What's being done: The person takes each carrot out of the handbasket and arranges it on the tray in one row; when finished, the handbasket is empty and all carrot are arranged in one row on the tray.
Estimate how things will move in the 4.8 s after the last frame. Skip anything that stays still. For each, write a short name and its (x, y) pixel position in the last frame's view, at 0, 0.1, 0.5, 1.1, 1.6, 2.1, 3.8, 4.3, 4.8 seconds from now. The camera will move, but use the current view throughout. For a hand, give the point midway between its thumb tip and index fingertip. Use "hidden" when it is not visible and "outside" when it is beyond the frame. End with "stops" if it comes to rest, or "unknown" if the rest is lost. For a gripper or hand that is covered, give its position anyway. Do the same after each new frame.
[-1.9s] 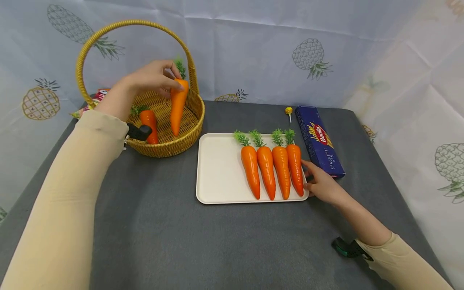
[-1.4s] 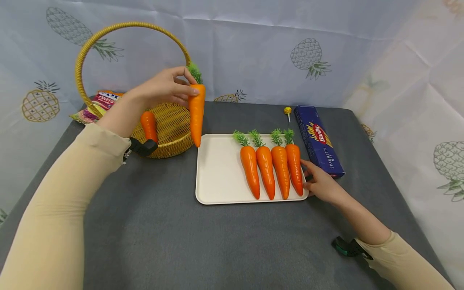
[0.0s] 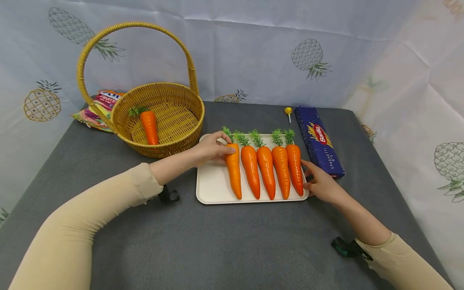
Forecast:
left hand: (233, 148) (233, 148) (235, 149) (234, 148) (232, 135) (211, 103) (140, 88) (140, 96) (142, 101)

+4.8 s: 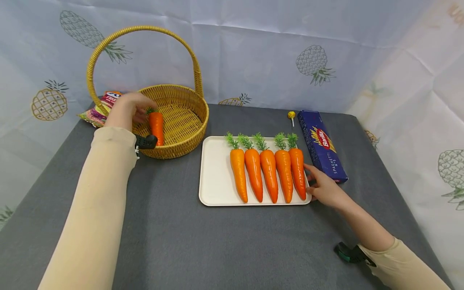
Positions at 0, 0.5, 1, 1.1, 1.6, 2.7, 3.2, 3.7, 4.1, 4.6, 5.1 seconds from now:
deep orange toy carrot: (157, 132) (158, 133) (158, 133) (158, 133) (157, 128) (190, 103) (212, 125) (221, 157) (223, 170) (224, 175) hidden
left hand: (148, 103) (159, 113) (159, 117) (160, 117) (159, 111) (188, 76) (210, 98) (222, 132) (224, 146) (226, 153) unknown

